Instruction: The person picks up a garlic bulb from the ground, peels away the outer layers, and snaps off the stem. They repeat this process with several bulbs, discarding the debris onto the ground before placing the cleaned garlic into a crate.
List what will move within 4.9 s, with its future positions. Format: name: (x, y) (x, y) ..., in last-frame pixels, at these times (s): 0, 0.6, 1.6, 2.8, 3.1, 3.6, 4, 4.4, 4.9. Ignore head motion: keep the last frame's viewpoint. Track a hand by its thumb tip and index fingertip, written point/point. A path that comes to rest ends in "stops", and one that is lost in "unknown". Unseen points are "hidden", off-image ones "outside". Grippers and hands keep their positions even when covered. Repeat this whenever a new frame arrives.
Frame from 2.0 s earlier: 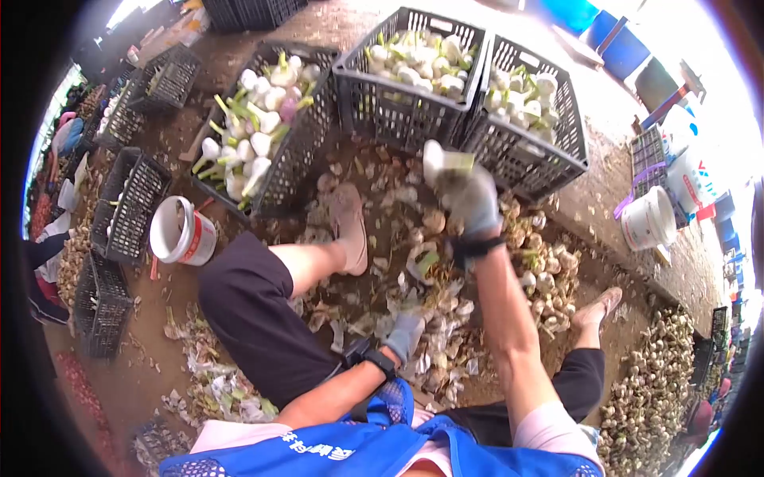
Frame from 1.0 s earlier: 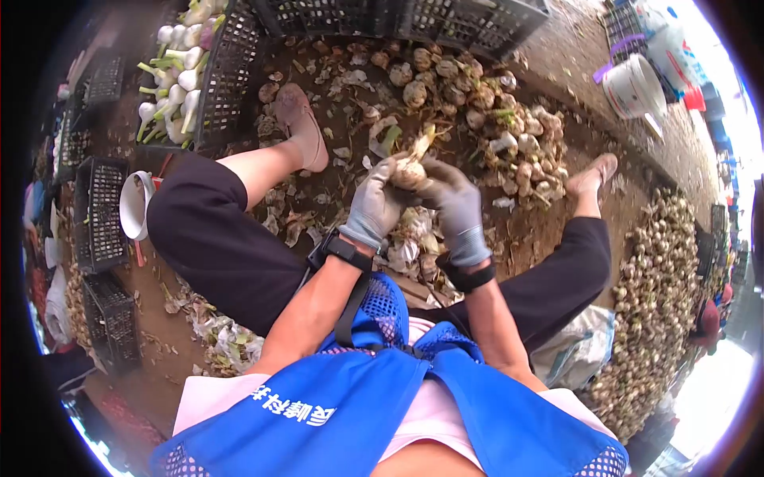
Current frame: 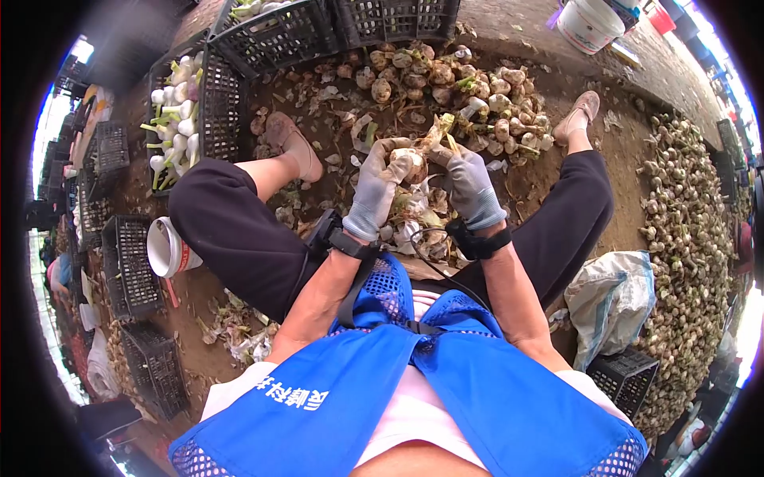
garlic bulb with long green stem: (408, 163) (411, 160) (408, 159) (379, 166) (394, 167) (380, 170) (388, 168) (386, 173) (377, 162)
left hand: (408, 155)/(410, 143) (420, 169)/(413, 144) (419, 174)/(409, 148) (364, 148)/(397, 157) (393, 153)/(398, 152) (372, 150)/(380, 146) (388, 155)/(391, 149) (352, 139)/(373, 153) (361, 148)/(375, 144)
right hand: (441, 147)/(431, 145) (434, 149)/(428, 150) (442, 161)/(432, 146) (420, 180)/(410, 169) (406, 187)/(399, 177) (413, 165)/(422, 146) (405, 173)/(405, 158) (408, 196)/(407, 188) (411, 172)/(402, 165)

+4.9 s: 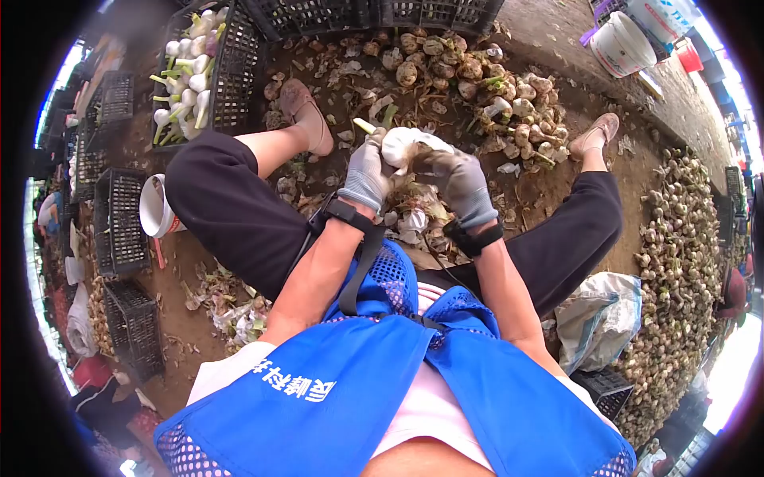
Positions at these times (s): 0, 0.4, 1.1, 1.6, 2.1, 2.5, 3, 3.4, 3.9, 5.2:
garlic bulb with long green stem: (399, 147) (397, 152) (381, 151) (373, 151) (369, 146) (386, 160) hidden hidden hidden hidden
small purplish garlic bulb with stem: hidden hidden hidden hidden hidden hidden hidden hidden (400, 112) (429, 138)
left hand: (384, 129)/(398, 127) (370, 129)/(387, 131) (353, 123)/(366, 130) (340, 130)/(356, 134) (338, 125)/(354, 132) (371, 141)/(384, 143) (376, 142)/(388, 146) (384, 144)/(396, 149) (395, 113)/(398, 100) (435, 138)/(428, 125)
right hand: (433, 162)/(425, 153) (412, 168)/(410, 160) (405, 211)/(405, 200) (391, 202)/(394, 199) (410, 204)/(408, 198) (386, 168)/(381, 144) (451, 8)/(453, 1) (443, 48)/(449, 45) (438, 99)/(424, 100) (448, 138)/(442, 131)

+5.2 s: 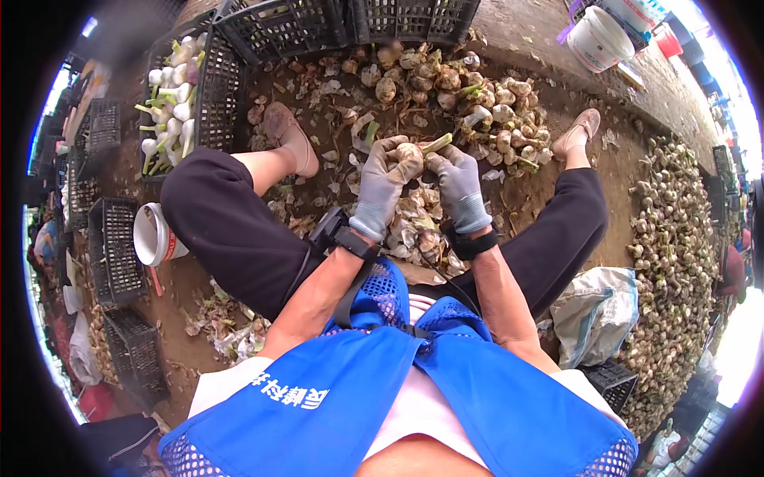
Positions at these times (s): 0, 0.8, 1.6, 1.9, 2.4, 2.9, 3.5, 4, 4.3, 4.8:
small purplish garlic bulb with stem: (409, 156) (399, 170) (404, 170) (409, 170) (410, 173) (407, 172) (403, 171) (403, 162) (400, 168) (391, 159)
left hand: (414, 156)/(407, 143) (384, 152)/(401, 168) (396, 151)/(402, 145) (395, 146)/(404, 150) (411, 162)/(413, 143) (397, 162)/(408, 154) (399, 154)/(411, 149) (402, 149)/(406, 145) (394, 150)/(399, 148) (375, 145)/(386, 137)
right hand: (428, 155)/(421, 148) (424, 168)/(416, 163) (424, 176)/(419, 166) (434, 183)/(427, 179) (429, 179)/(424, 166) (453, 163)/(445, 157) (426, 160)/(419, 163) (422, 168)/(418, 158) (419, 180)/(414, 168) (400, 181)/(406, 171)

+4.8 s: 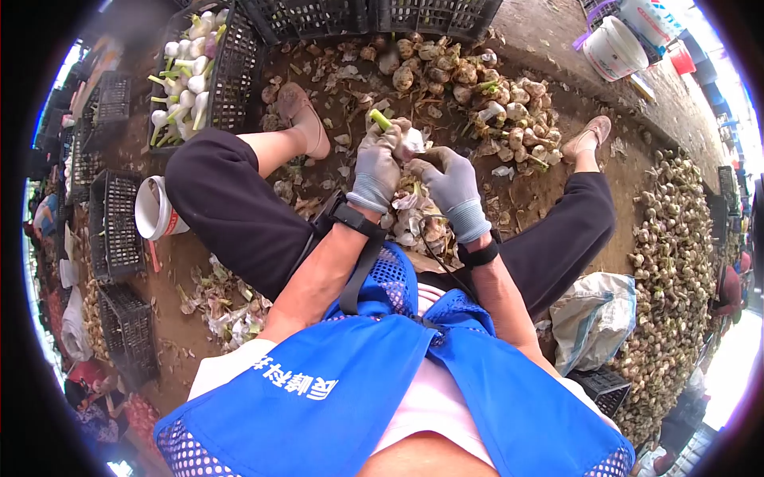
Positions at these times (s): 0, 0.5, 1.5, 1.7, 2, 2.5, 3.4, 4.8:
left hand: (393, 127)/(404, 121) (381, 127)/(394, 123) (405, 128)/(417, 128) (384, 120)/(400, 124) (371, 121)/(387, 123) (378, 120)/(391, 133) (387, 114)/(403, 137) (375, 122)/(393, 127)
right hand: (416, 163)/(422, 156) (422, 196)/(425, 196) (426, 156)/(422, 160) (414, 190)/(413, 187) (429, 156)/(426, 157) (431, 155)/(417, 156) (418, 163)/(418, 161) (448, 130)/(426, 143)

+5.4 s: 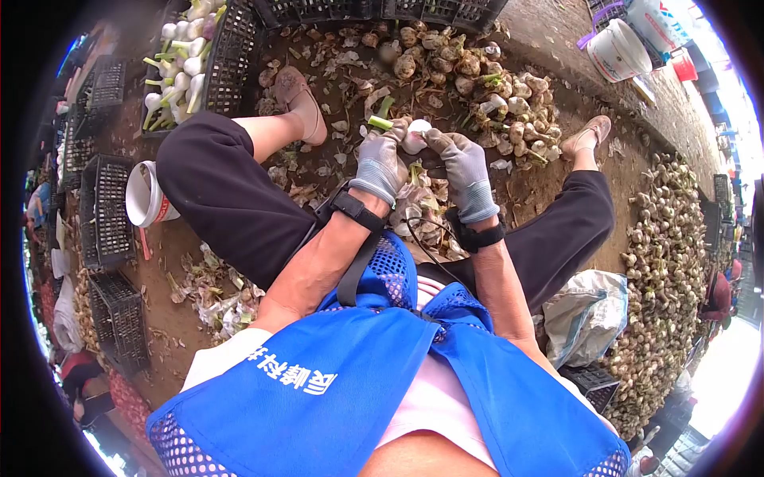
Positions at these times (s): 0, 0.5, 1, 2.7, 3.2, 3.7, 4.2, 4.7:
small purplish garlic bulb with stem: (414, 136) (410, 139) (412, 140) outside hidden hidden hidden hidden
garlic bulb with green stem: hidden hidden hidden hidden hidden (422, 123) (445, 133) (447, 140)
left hand: (399, 123)/(403, 116) (400, 121)/(401, 119) (401, 124)/(401, 120) (385, 137)/(394, 147) (392, 140)/(402, 146) (424, 123)/(422, 104) (449, 144)/(445, 112) (448, 161)/(449, 124)
right hand: (433, 132)/(429, 143) (437, 142)/(424, 145) (438, 138)/(428, 144) (483, 5)/outside (460, 48)/(470, 42) (450, 117)/(442, 109) (474, 136)/(465, 127) (462, 150)/(457, 140)

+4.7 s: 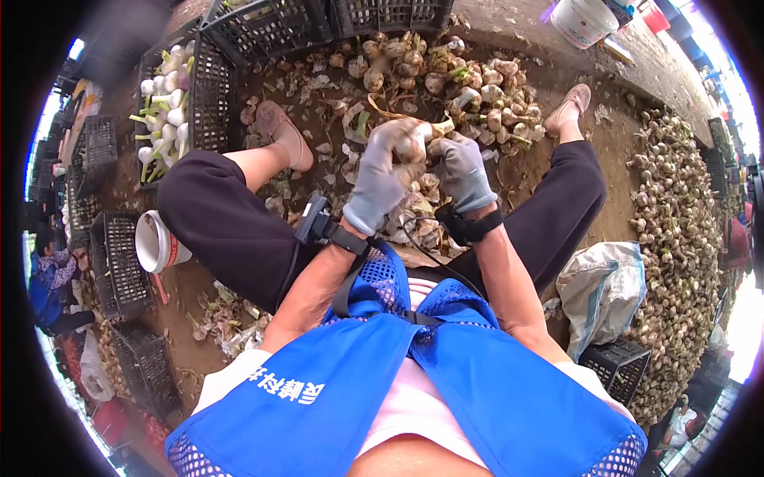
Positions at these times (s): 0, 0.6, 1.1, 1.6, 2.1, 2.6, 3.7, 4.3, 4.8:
garlic bulb with green stem: (412, 142) (393, 137) (392, 135) (400, 139) (406, 137) (389, 145) (374, 141) (384, 149) (395, 153)
left hand: (416, 161)/(410, 126) (372, 124)/(399, 126) (385, 139)/(385, 119) (401, 145)/(398, 121) (407, 146)/(404, 120) (366, 130)/(391, 138) (352, 121)/(374, 131) (365, 123)/(393, 142) (415, 148)/(404, 137)
right hand: (430, 148)/(423, 140) (448, 140)/(443, 121) (446, 139)/(439, 129) (427, 131)/(419, 126) (427, 140)/(420, 129) (415, 141)/(410, 136) (448, 153)/(450, 147) (412, 167)/(402, 159) (411, 176)/(400, 170)

